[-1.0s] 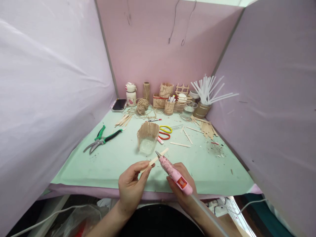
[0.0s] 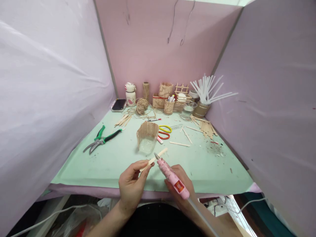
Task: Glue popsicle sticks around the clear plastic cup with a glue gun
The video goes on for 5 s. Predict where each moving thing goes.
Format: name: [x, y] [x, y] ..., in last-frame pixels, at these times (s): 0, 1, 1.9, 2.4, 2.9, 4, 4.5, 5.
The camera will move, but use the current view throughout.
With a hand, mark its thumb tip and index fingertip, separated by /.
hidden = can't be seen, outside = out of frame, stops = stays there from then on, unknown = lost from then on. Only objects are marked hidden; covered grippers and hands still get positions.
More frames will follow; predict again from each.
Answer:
pink glue gun: [172, 178] [188, 163] [190, 166] [170, 173] [169, 178] [173, 178] [171, 180] [172, 182]
wooden popsicle stick: [154, 159] [155, 156] [157, 152] [158, 152] [156, 158] [155, 159] [153, 161] [153, 162]
left hand: [150, 167]/[149, 165] [147, 161]/[146, 156] [146, 154]/[146, 154] [149, 158]/[147, 156] [151, 162]/[149, 161] [151, 164]/[149, 165] stops
right hand: [168, 177]/[163, 170] [181, 165]/[179, 151] [181, 167]/[178, 152] [166, 175]/[163, 170] [165, 180]/[162, 175] [169, 176]/[166, 174] [167, 179]/[164, 177] [167, 182]/[164, 179]

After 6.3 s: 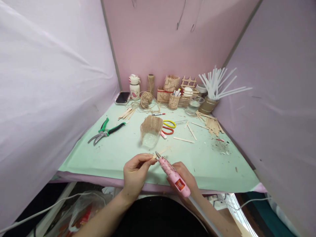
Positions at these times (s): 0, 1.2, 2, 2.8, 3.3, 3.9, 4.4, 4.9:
wooden popsicle stick: [156, 157] [155, 156] [156, 154] [159, 152] [158, 153] [159, 153] stops

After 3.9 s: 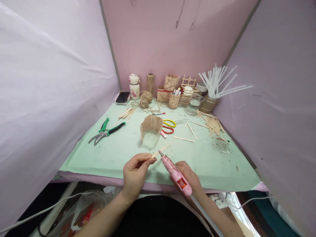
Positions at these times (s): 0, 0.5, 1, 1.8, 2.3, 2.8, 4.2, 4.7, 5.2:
left hand: [153, 158]/[152, 159] [154, 158]/[153, 158] [153, 158]/[152, 158] [150, 163]/[158, 160] [150, 164]/[158, 161] [150, 166]/[159, 161] [153, 160]/[154, 160] stops

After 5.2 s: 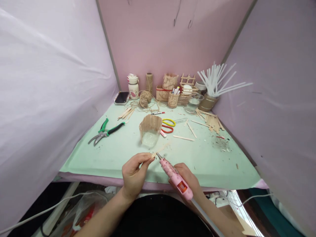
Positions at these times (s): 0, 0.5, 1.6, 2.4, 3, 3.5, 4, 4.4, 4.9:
pink glue gun: [175, 178] [177, 176] [176, 177] [175, 176] [175, 175] [177, 172] [172, 177] [173, 178] [176, 173]

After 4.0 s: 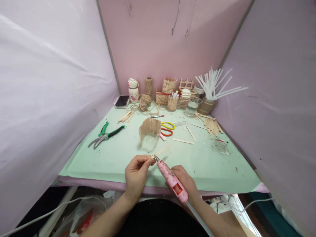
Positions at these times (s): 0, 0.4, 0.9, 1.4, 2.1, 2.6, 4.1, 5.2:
pink glue gun: [171, 180] [172, 181] [175, 177] [175, 179] [173, 179] [186, 166] [170, 182] [192, 158]
left hand: [152, 159]/[151, 161] [152, 158]/[151, 161] [152, 159]/[151, 162] [153, 160]/[152, 162] [153, 161]/[152, 162] [152, 159]/[151, 160] [144, 170]/[151, 165] [139, 164]/[141, 164]
right hand: [170, 177]/[167, 175] [171, 178]/[168, 175] [171, 177]/[169, 174] [172, 177]/[170, 175] [172, 177]/[168, 175] [182, 168]/[181, 164] [170, 180]/[168, 180] [183, 162]/[181, 164]

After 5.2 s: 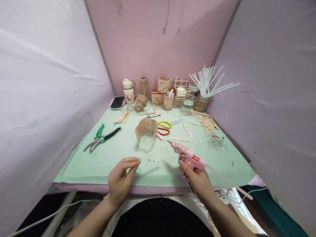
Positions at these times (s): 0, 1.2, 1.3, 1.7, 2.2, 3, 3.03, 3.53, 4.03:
pink glue gun: [189, 155] [185, 161] [185, 163] [181, 167] [168, 175] [171, 172] [171, 173] [169, 174] [175, 169]
wooden popsicle stick: hidden [151, 155] [151, 155] [150, 149] [154, 151] stops
left hand: [137, 165]/[138, 165] [136, 153]/[136, 154] [136, 152]/[136, 152] [140, 155]/[138, 152] [145, 158]/[144, 156] [144, 160]/[143, 158] stops
right hand: [180, 160]/[179, 162] [177, 166]/[175, 166] [176, 167]/[173, 159] [173, 171]/[167, 157] [164, 176]/[162, 173] [169, 172]/[166, 171] [169, 173]/[166, 171] [167, 175]/[165, 173] [173, 169]/[170, 168]

